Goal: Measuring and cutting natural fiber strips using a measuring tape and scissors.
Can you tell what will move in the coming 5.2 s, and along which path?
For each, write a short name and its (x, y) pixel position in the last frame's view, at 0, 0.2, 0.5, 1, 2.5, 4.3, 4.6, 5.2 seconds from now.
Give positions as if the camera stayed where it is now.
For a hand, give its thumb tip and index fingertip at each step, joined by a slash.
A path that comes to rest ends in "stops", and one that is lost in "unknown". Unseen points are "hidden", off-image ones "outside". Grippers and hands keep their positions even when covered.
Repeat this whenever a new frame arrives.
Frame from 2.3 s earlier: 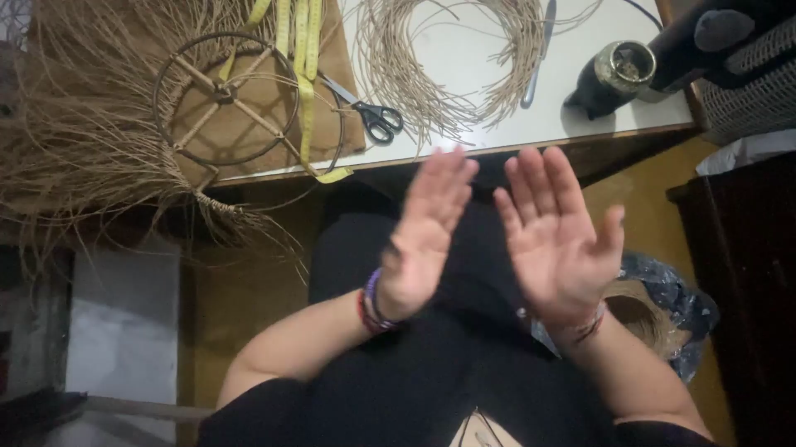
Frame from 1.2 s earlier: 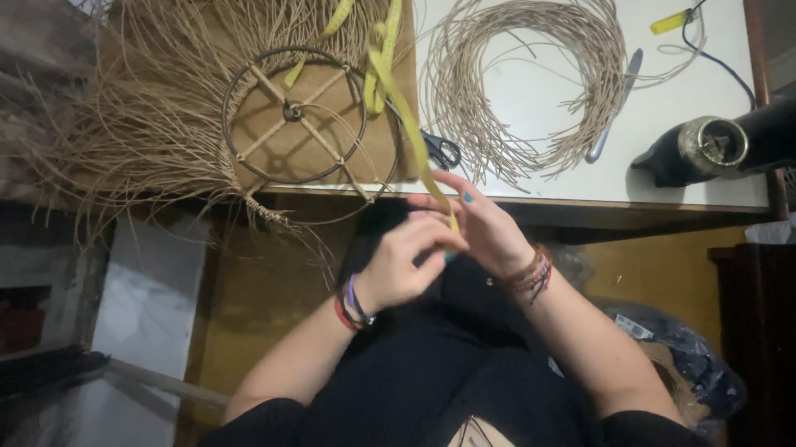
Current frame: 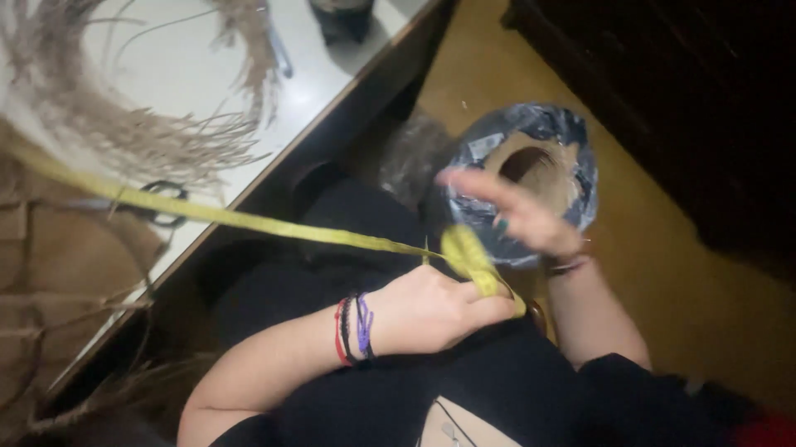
yellow measuring tape: (454, 252) (482, 226) (453, 211) (515, 111) (506, 95) hidden (543, 96) (498, 91)
tan fiber strands: hidden hidden hidden hidden hidden (507, 190) (511, 148) (460, 121)
left hand: (491, 315)/(519, 302) (464, 246)/(483, 232) (425, 199)/(438, 175) (478, 195)/(501, 192) (474, 178)/(497, 172) (499, 166)/(513, 144) (513, 137)/(521, 138) (436, 112)/(443, 133)
right hand: (502, 222)/(449, 180) (475, 233)/(450, 230) (467, 236)/(462, 235) (482, 236)/(491, 213) (505, 219)/(521, 207) (517, 190)/(520, 192) (499, 177)/(495, 171) (509, 196)/(508, 186)

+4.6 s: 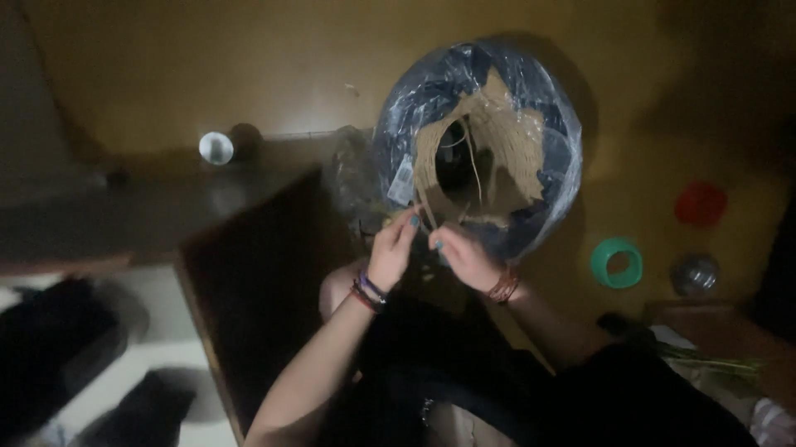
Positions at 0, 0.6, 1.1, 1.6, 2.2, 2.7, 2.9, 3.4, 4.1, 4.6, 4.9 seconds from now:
yellow measuring tape: (398, 216) (352, 357) outside outside (298, 437) outside outside outside outside outside outside
tan fiber strands: (424, 211) (347, 303) (327, 429) (312, 370) (239, 398) outside outside outside outside outside outside
left hand: (414, 220)/(423, 202) (315, 373)/(342, 374) outside outside (256, 434)/(264, 395) outside outside outside outside outside outside
right hand: (440, 241)/(430, 238) (464, 284)/(454, 277) (400, 324)/(374, 278) (382, 244)/(366, 256) (341, 276)/(312, 247) outside outside outside outside outside outside

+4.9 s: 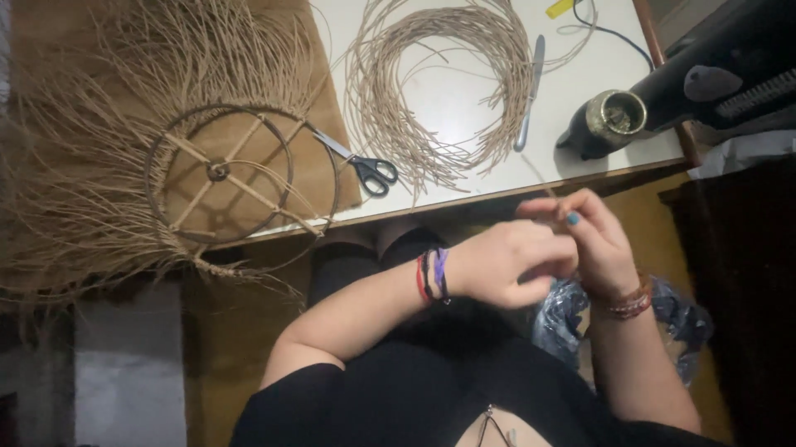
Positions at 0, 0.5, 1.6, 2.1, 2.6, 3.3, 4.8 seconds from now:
yellow measuring tape: (481, 277) (506, 311) (407, 316) (366, 298) (361, 324) (392, 325) (458, 339)
tan fiber strands: (542, 181) (469, 268) (406, 308) (367, 293) (331, 312) (389, 316) (464, 329)
left hand: (550, 282)/(578, 263) (444, 308)/(455, 293) (386, 316)/(393, 305) (302, 284)/(311, 285) (291, 309)/(252, 294) (288, 338)/(290, 345) (457, 332)/(462, 324)
right hand: (567, 210)/(560, 220) (506, 280)/(496, 280) (437, 324)/(434, 328) (435, 308)/(422, 307) (417, 317)/(410, 318) (494, 307)/(485, 306) (471, 329)/(469, 340)

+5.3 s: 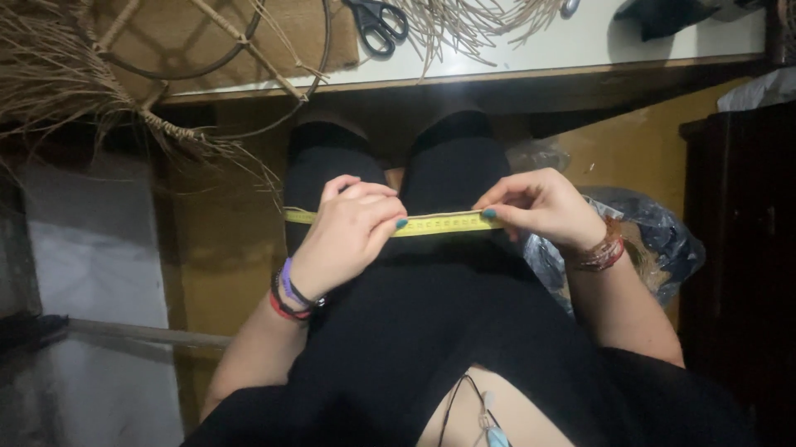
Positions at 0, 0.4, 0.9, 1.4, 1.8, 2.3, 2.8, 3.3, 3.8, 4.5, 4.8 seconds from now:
yellow measuring tape: (442, 223) (439, 221) (433, 225) (401, 219) stops
black-handled scissors: (371, 17) (371, 17) (371, 17) (371, 17) (371, 17) (371, 17) (371, 17) (377, 18) (431, 195) (420, 192) (412, 54)
tan fiber strands: (442, 214) (439, 211) (435, 214) (409, 211) (414, 186) (430, 177) (401, 131) (372, 121) (409, 147) (399, 177) (397, 153)
left hand: (399, 218)/(403, 222) (388, 215)/(389, 224) (391, 224)/(381, 240) (371, 216)/(371, 222) (388, 208)/(393, 201) (422, 184)/(424, 188) (373, 145)/(382, 165) (342, 137)/(355, 161) (382, 160)/(394, 178) (396, 185)/(402, 209) (376, 170)/(386, 192)
right hand: (488, 214)/(478, 210) (491, 210)/(483, 207) (475, 209)/(477, 204) (448, 209)/(444, 205) (442, 183)/(435, 183) (434, 179)/(437, 181) (417, 50)/(410, 38) (398, 36)/(415, 36) (440, 249)/(431, 214) (420, 226)/(423, 210) (423, 105)/(430, 64)

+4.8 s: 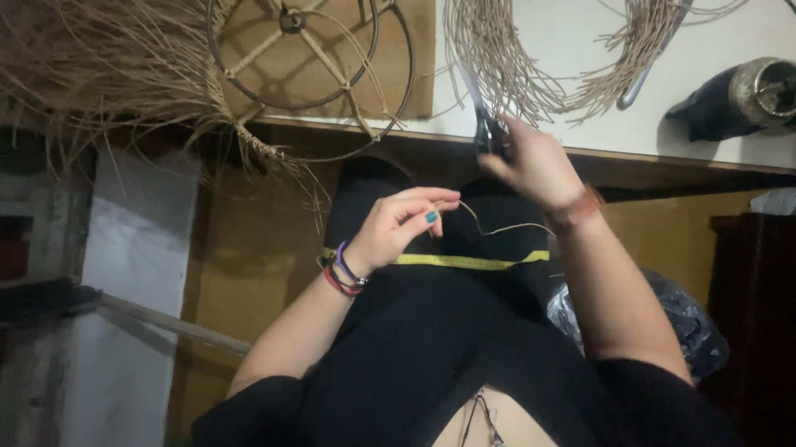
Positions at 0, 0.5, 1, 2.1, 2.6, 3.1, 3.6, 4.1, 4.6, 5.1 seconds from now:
black-handled scissors: (484, 122) (468, 100) (468, 100) (468, 100) (468, 100) (468, 100) (468, 100) (468, 100) (461, 95) (523, 186)
tan fiber strands: (458, 205) (467, 195) (482, 217) (482, 235) (491, 242) (482, 251) (472, 230) (481, 235) (451, 185) (435, 178)
left hand: (437, 216)/(440, 236) (446, 211)/(455, 223) (484, 208)/(494, 204) (374, 165)/(356, 132) (444, 236)/(438, 244) (460, 249)/(455, 234) (395, 222)/(386, 233) (470, 238)/(469, 220) (423, 194)/(429, 206) (409, 188)/(415, 191)
right hand: (481, 165)/(494, 130) (487, 193)/(472, 223) (488, 224)/(469, 223) (540, 251)/(531, 258) (543, 247)/(542, 257) (500, 251)/(505, 259) (555, 247)/(550, 245) (495, 237)/(499, 239) (484, 115)/(481, 93) (520, 220)/(515, 201)

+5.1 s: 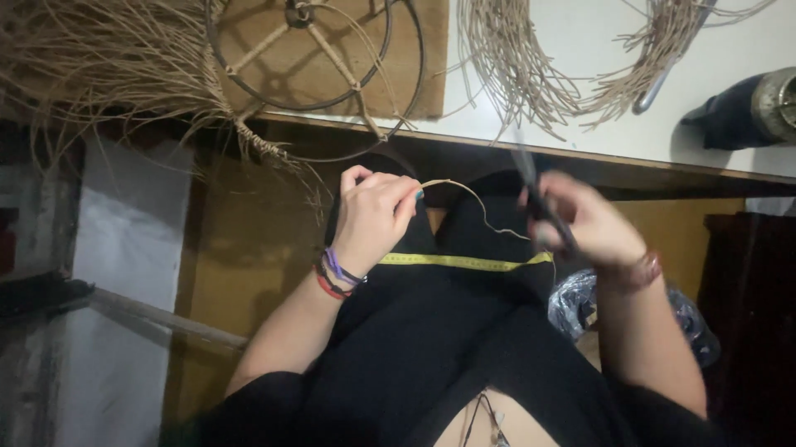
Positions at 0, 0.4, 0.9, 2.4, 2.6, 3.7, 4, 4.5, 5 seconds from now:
black-handled scissors: (537, 199) (519, 250) (517, 261) (475, 98) stops
tan fiber strands: (443, 183) (491, 225) (492, 252) (498, 193) (498, 191) (500, 242) (496, 232) (502, 218) (501, 231)
left hand: (415, 192)/(421, 196) (467, 232)/(469, 230) (479, 268)/(481, 282) (491, 208)/(509, 205) (495, 202)/(508, 200) (503, 247)/(490, 236) (470, 230)/(464, 227) (425, 213)/(425, 180) (466, 229)/(457, 232)
right hand: (532, 232)/(524, 208) (501, 289)/(491, 256) (510, 298)/(501, 284) (491, 225)/(483, 224) (493, 219)/(478, 219) (503, 241)/(508, 247) (532, 234)/(529, 239) (561, 230)/(558, 227) (539, 233)/(540, 241)

